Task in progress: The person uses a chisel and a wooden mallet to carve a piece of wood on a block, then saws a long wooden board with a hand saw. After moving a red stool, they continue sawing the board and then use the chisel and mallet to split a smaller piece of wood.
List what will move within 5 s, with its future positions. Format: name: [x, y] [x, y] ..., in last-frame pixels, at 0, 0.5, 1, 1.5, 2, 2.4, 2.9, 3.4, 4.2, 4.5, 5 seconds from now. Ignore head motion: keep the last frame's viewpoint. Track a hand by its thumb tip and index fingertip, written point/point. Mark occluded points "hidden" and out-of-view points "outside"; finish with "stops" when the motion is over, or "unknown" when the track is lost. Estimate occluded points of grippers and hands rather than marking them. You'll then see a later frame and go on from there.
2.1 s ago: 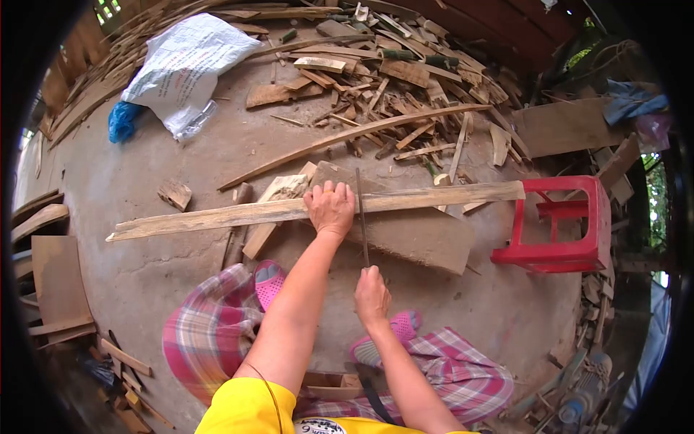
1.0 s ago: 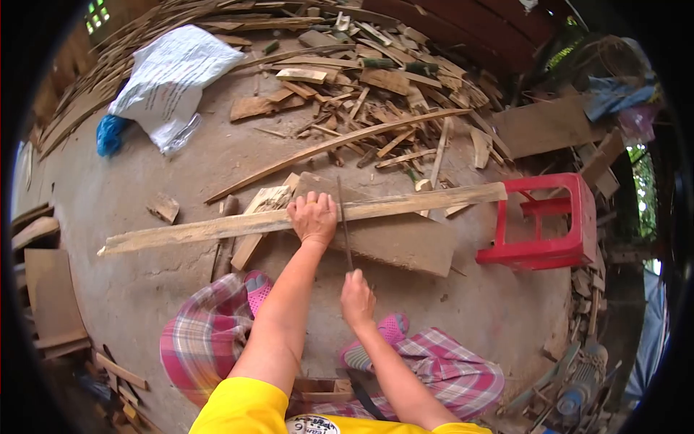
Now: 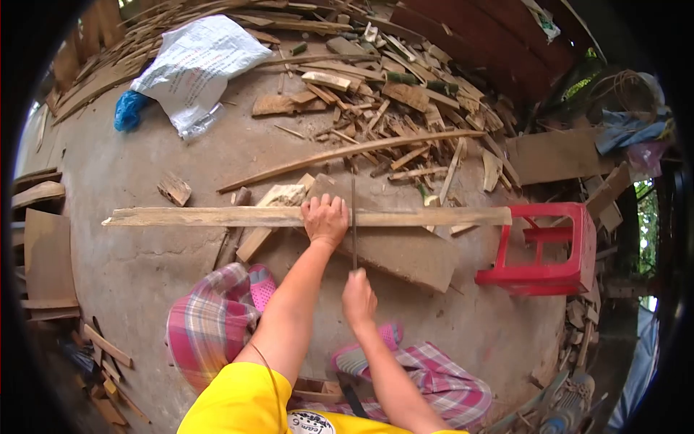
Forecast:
long wooden board: [309, 217] [303, 217] [299, 217] [296, 216] [300, 217] [293, 216] [289, 216] [298, 216] [306, 216] stops
hand saw: [355, 228] [353, 221] [352, 201] [353, 234] [353, 206] [353, 211] [353, 219] [354, 233] [354, 219] [353, 228] [354, 210]
right hand: [351, 272]/[357, 277] [350, 264]/[356, 267] [349, 248]/[354, 252] [349, 274]/[354, 276] [350, 257]/[355, 262] [350, 256]/[354, 260] [349, 261]/[354, 265] [348, 279]/[354, 282] [347, 266]/[352, 271] [347, 274]/[351, 278] [348, 260]/[353, 264]

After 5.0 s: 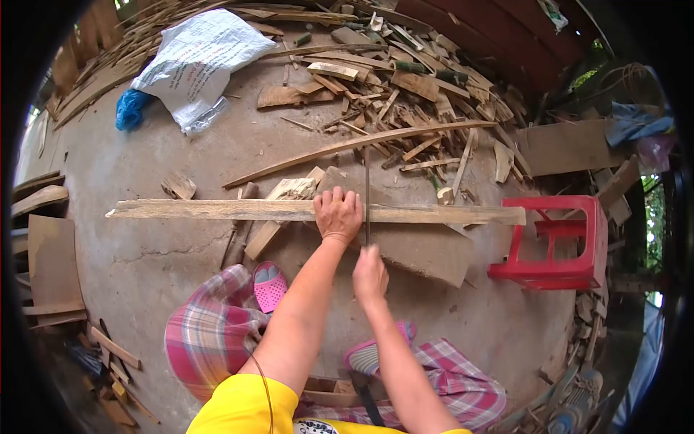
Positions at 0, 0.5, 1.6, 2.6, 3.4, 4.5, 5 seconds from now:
long wooden board: [317, 212] [320, 211] [293, 211] [317, 211] [331, 212] [315, 211] [330, 214]
hand saw: [368, 204] [368, 213] [365, 199] [368, 212] [369, 194] [368, 197] [394, 297]
left hand: [357, 197]/[350, 202] [358, 198]/[351, 202] [356, 197]/[349, 202] [358, 198]/[351, 202] [359, 198]/[352, 202] [357, 198]/[351, 201] [370, 215]/[358, 204]
right hand: [362, 256]/[367, 260] [363, 266]/[369, 270] [361, 252]/[367, 257] [362, 257]/[367, 262] [364, 244]/[369, 249] [364, 248]/[370, 253] [382, 347]/[387, 350]

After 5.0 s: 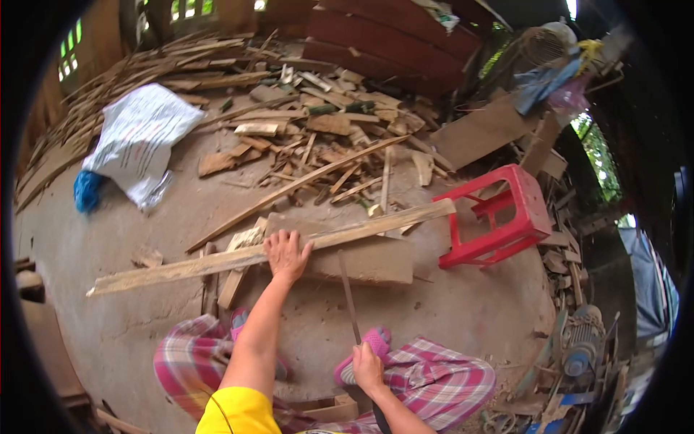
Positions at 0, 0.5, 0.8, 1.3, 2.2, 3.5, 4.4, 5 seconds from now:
long wooden board: [278, 251] [324, 232] [356, 240] [353, 233] [368, 227] [335, 243] [268, 246] [275, 247]
hand saw: [350, 304] [381, 290] [391, 291] [398, 280] [540, 249] [566, 364] [325, 242] [319, 248]
red plastic stool: [497, 218] [497, 218] [497, 218] [497, 218] [497, 219] [528, 340] [515, 338] [515, 338]
left hand: [309, 243]/[297, 237] [339, 237]/[331, 220] [384, 235]/[377, 220] [377, 236]/[372, 222] [350, 245]/[357, 226] [321, 259]/[316, 239] [304, 238]/[298, 227] [310, 233]/[302, 236]
right hand: [355, 348]/[361, 350] [375, 342]/[377, 344] [382, 339]/[383, 342] [385, 331]/[386, 336] [532, 244]/[527, 241] [545, 356]/[541, 354] [332, 284]/[336, 287] [325, 289]/[332, 292]

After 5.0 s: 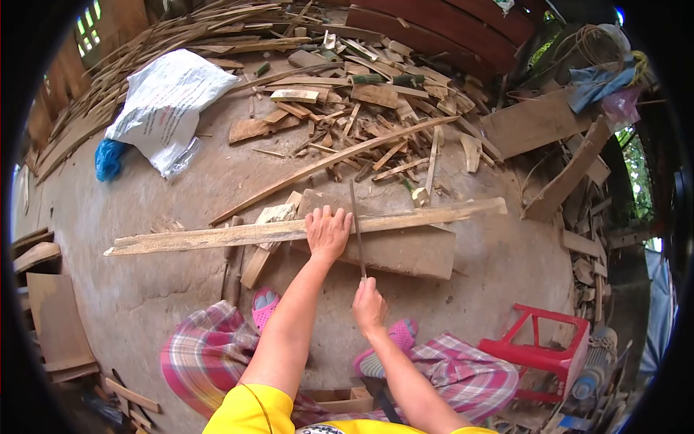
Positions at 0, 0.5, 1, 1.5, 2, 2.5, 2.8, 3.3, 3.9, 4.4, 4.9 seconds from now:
hand saw: [358, 233] [359, 236] [359, 238] [359, 243] [360, 234] [361, 237] [360, 240] [359, 228] [358, 238] [356, 222] [351, 208]
left hand: [350, 216]/[341, 219] [348, 208]/[340, 207] [360, 192]/[354, 183] [359, 193]/[354, 182] [356, 210]/[348, 193] [353, 217]/[347, 208] [351, 222]/[344, 220] stops
right hand: [361, 280]/[367, 283] [362, 289]/[368, 291] [358, 279]/[365, 283] [354, 280]/[362, 288] [362, 278]/[365, 281] [363, 282]/[368, 283] [362, 286]/[369, 288] [362, 274]/[367, 278] [360, 278]/[365, 281] [361, 268]/[366, 271] [359, 255]/[364, 260]

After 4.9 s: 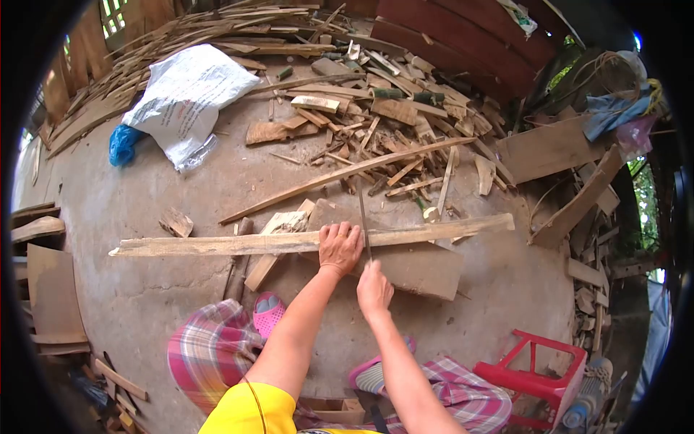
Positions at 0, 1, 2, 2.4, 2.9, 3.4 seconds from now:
long wooden board: [314, 241] [304, 241] [294, 243] [227, 178] [199, 206] [194, 209]
hand saw: [364, 222] [363, 235] [393, 310] [267, 287] [190, 242] [190, 242]
pale rough wood chunk: [285, 224] [285, 224] [285, 224] [285, 224] [285, 224] [301, 209]
left hand: [360, 237]/[357, 231] [360, 237]/[356, 231] [360, 247]/[355, 228] [272, 185]/[268, 166] [215, 205]/[210, 191] [244, 246]/[233, 230]
right hand: [367, 270]/[372, 275] [366, 278]/[370, 284] [380, 349]/[383, 351] [300, 320]/[306, 323] [247, 267]/[245, 241] [300, 233]/[283, 213]

